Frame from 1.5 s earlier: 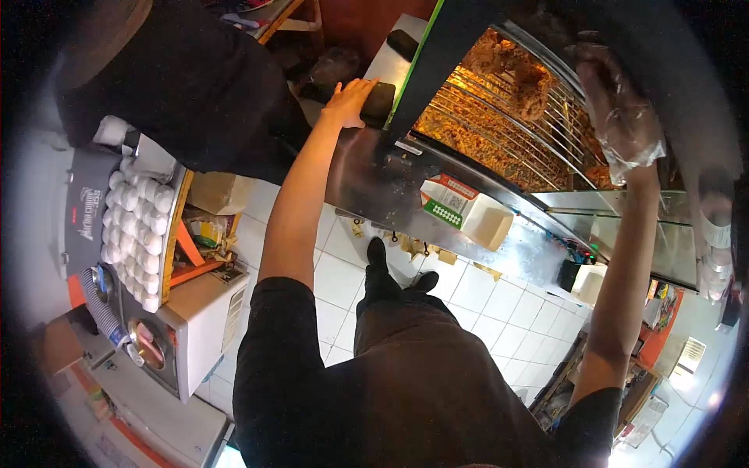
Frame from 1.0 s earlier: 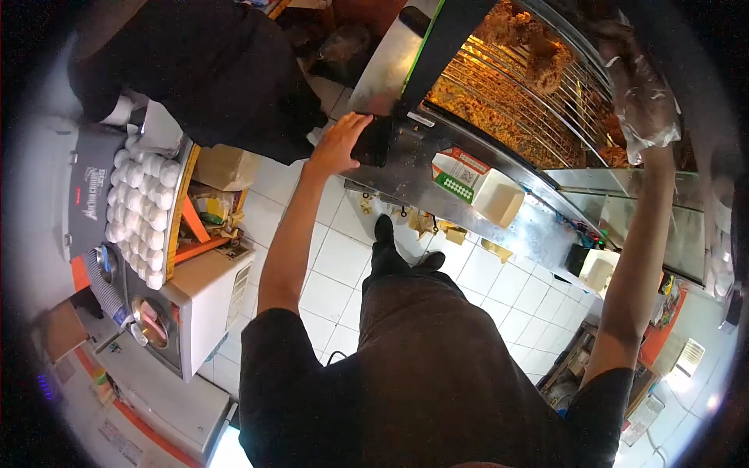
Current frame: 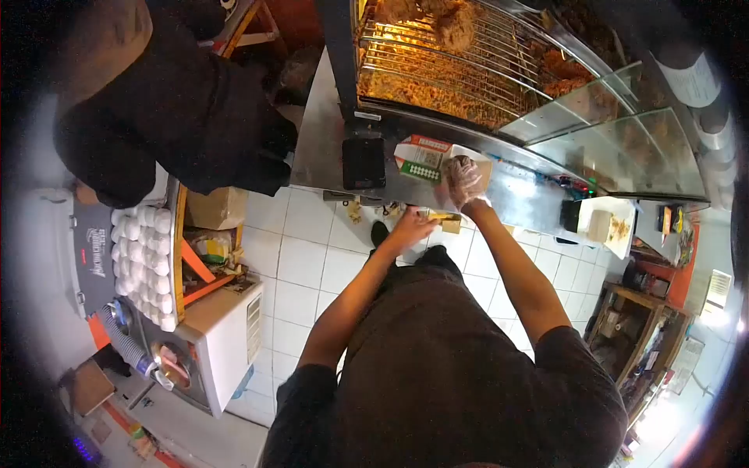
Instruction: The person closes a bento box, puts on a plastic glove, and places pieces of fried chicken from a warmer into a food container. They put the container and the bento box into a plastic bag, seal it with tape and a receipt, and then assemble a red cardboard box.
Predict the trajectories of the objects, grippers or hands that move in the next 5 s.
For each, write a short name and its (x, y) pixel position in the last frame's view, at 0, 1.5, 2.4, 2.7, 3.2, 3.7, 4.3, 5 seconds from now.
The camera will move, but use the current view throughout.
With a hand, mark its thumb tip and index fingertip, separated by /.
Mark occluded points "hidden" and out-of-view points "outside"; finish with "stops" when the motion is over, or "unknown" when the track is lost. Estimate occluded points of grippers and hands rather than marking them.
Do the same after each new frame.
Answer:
small white printed food container: (438, 163) (438, 163) (438, 163) (438, 163) (446, 165) (437, 164) (422, 152) (397, 168)
fried chicken piece: hidden (456, 170) (456, 170) (456, 170) (457, 169) (452, 169) (442, 169) (418, 185)
fried chicken piece: hidden hidden outside outside (475, 32) (477, 168) (455, 156) (432, 177)
left hand: (431, 214)/(425, 211) (430, 207)/(434, 201) (468, 205)/(468, 200) (471, 202)/(470, 198) (466, 185)/(463, 193) (454, 188)/(444, 181) (434, 179)/(427, 169) (406, 199)/(400, 192)
right hand: (453, 166)/(451, 161) outside outside outside (496, 27)/(481, 3) (470, 163)/(466, 151) (486, 165)/(481, 149) (513, 76)/(523, 46)

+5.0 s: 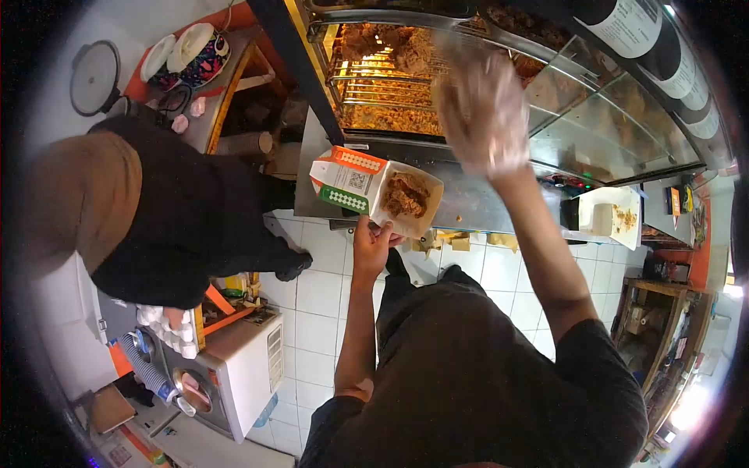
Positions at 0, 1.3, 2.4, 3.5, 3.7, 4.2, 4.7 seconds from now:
small white printed food container: (380, 191) (444, 194) (444, 194) (441, 189) (447, 211) (627, 238) (676, 246)
fried chicken piece: (398, 204) (536, 215) hidden (492, 197) (564, 221) (661, 264) (680, 248)
fried chicken piece: (408, 194) (541, 208) hidden (443, 187) (504, 207) (612, 251) (658, 254)
sliding glass warmer door: (559, 88) (559, 88) (514, 100) (379, 87) hidden hidden hidden
left hand: (390, 218)/(385, 212) (634, 260)/(645, 245) (576, 127)/(593, 108) (466, 207)/(457, 206) (468, 238)/(454, 232) (631, 264)/(631, 254) (673, 244)/(673, 239)
right hand: (446, 87)/(445, 56) (628, 255)/(629, 246) (654, 187)/(654, 180) (667, 220)/(667, 217) (656, 257)/(656, 252) (657, 290)/(656, 283) (686, 244)/(681, 246)

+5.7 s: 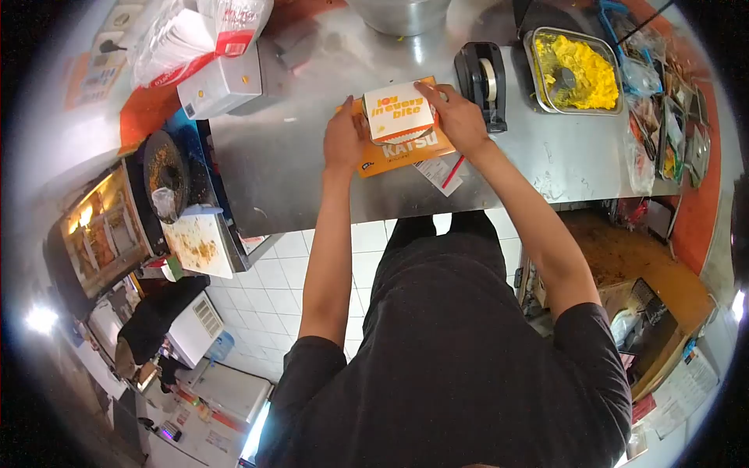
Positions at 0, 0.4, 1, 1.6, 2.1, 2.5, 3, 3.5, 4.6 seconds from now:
small white printed food container: (398, 113) (404, 115) (405, 117) (406, 118) (408, 115) (403, 107) (411, 157) (352, 146) (384, 129)
orange Mang Katsu bento box: (404, 138) (404, 138) (404, 138) (404, 138) (404, 138) (404, 138) (404, 138) (404, 138) (383, 125)
white paper receipt: (440, 174) (440, 174) (440, 174) (440, 174) (440, 174) (440, 174) (440, 174) (453, 182) (411, 157)
thin red pen: (453, 171) (453, 171) (453, 171) (453, 171) (453, 171) (453, 171) (453, 171) (462, 164) (463, 154)
left hand: (363, 114)/(350, 95) (380, 123)/(373, 123) (384, 128)/(387, 132) (401, 136)/(384, 119) (405, 145)/(396, 104) (409, 133)/(379, 96) (406, 186)/(410, 137) (363, 174)/(341, 133) (360, 122)/(346, 121)
right hand: (435, 104)/(420, 79) (427, 113)/(426, 95) (432, 119)/(432, 119) (431, 120)/(431, 111) (495, 113)/(492, 118) (503, 140)/(506, 143) (424, 170)/(456, 174) (454, 178)/(461, 177) (413, 114)/(438, 114)

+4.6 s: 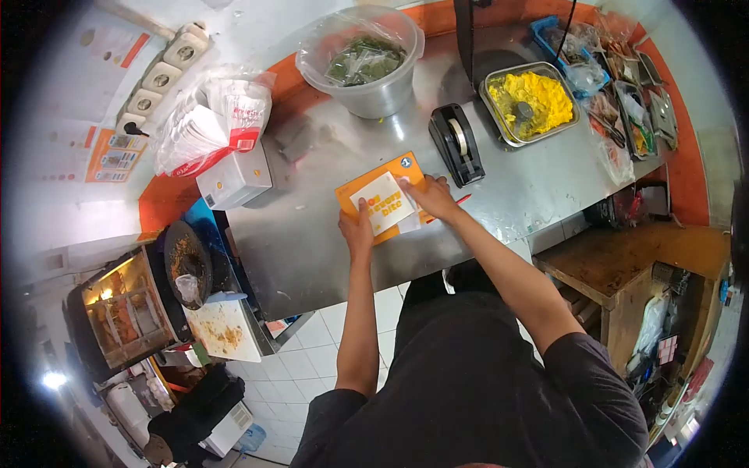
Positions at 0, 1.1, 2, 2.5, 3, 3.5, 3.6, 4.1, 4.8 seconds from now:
small white printed food container: (383, 202) (622, 339) (627, 347) stops
orange Mang Katsu bento box: (382, 199) (620, 333) stops
white paper receipt: (411, 221) (609, 347) hidden hidden hidden hidden hidden (610, 349) (610, 349)
clear plastic bag: hidden (655, 334) (659, 328) (658, 328) (654, 327) (662, 353) (664, 357) (656, 375) (602, 439)
left hand: (361, 199)/(349, 202) (629, 339)/(632, 316) (664, 331)/(665, 329) (646, 329)/(650, 327) (656, 318)/(655, 316) (673, 353)/(678, 350) (679, 357)/(687, 352) (664, 405)/(677, 401) (619, 456)/(627, 459)
right hand: (404, 183)/(425, 179) (616, 351)/(617, 352) (648, 335)/(648, 332) (652, 335)/(650, 333) (646, 333)/(650, 330) (639, 327)/(637, 325) (644, 335)/(641, 333) (659, 356)/(665, 353) (662, 352)/(663, 350)

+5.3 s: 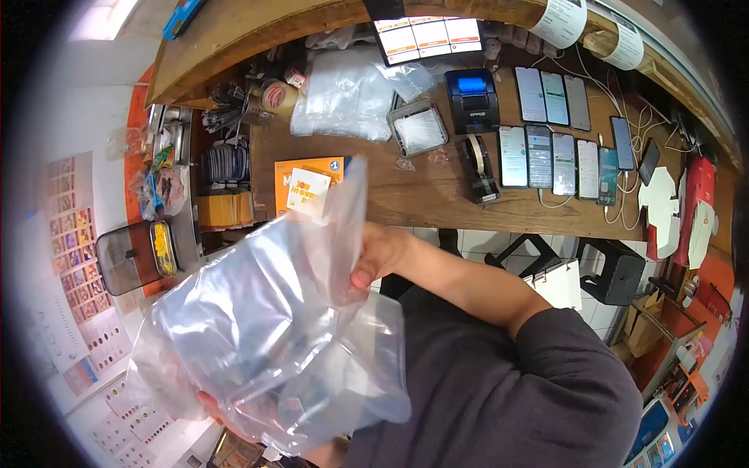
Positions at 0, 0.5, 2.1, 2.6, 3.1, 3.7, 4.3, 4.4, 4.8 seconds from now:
small white printed food container: (309, 193) (309, 193) (309, 193) (309, 193) (309, 193) (328, 192) (397, 188) stops
orange Mang Katsu bento box: (310, 184) (310, 184) (310, 184) (310, 184) (310, 184) (310, 184) (310, 190) (312, 190) (319, 199)
white paper receipt: (324, 213) (324, 213) (324, 213) (324, 213) (324, 213) (338, 218) (415, 218) stops
clear plastic bag: (275, 333) (322, 295) (369, 318) (319, 349) (299, 324) (248, 316) (228, 291) (229, 295) (226, 304)
left hand: (223, 382)/(196, 382) (221, 350)/(223, 329) (320, 315)/(275, 304) (294, 437)/(282, 416) (273, 373)/(260, 361) (227, 337)/(217, 323) (209, 330)/(195, 313) stops
right hand: (353, 272)/(324, 271) (418, 285)/(402, 284) (430, 272)/(427, 259) (345, 282)/(335, 275) (272, 366)/(280, 370) (325, 196)/(349, 180) (337, 191)/(362, 184) (325, 204)/(347, 207) (342, 219)/(345, 216)

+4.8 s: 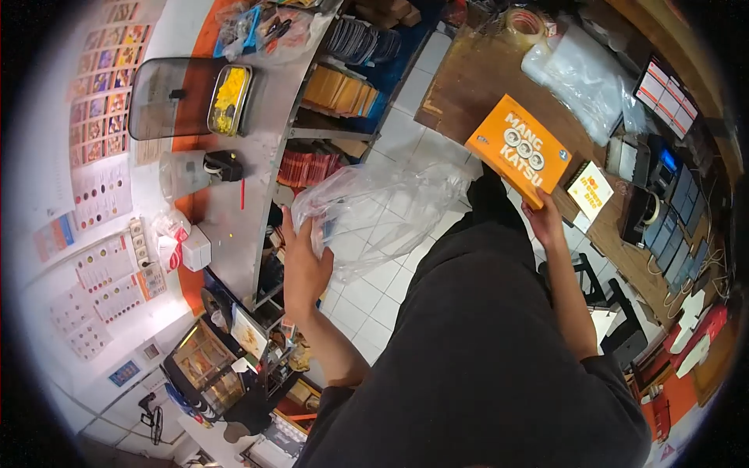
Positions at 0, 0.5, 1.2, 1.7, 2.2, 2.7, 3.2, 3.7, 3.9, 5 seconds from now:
small white printed food container: (590, 190) (590, 190) (590, 190) (590, 190) (590, 190) (590, 190) (590, 190) (590, 190) (590, 190) (593, 206)
orange Mang Katsu bento box: (520, 150) (574, 170) (537, 127) (522, 107) (498, 119) (477, 127) (503, 138) (520, 122) stops
clear plastic bag: (374, 216) (464, 168) (583, 130) (528, 114) (512, 108) (502, 113) (522, 130) (545, 116) (556, 105) (554, 115)
left hand: (322, 248)/(309, 213) (456, 179)/(450, 112) (531, 143)/(552, 88) (490, 104)/(498, 54) (460, 109)/(468, 52) (428, 107)/(447, 52) (455, 110)/(478, 51) (450, 104)/(469, 42) (450, 86)/(482, 45) (451, 88)/(487, 49)
right hand: (542, 187)/(536, 183) (601, 241)/(603, 204) (569, 173)/(577, 157) (563, 147)/(577, 129) (541, 145)/(547, 122) (543, 135)/(567, 104) (553, 133)/(551, 126) (588, 162)/(606, 98) (649, 185)/(640, 168) (586, 210)/(592, 221)

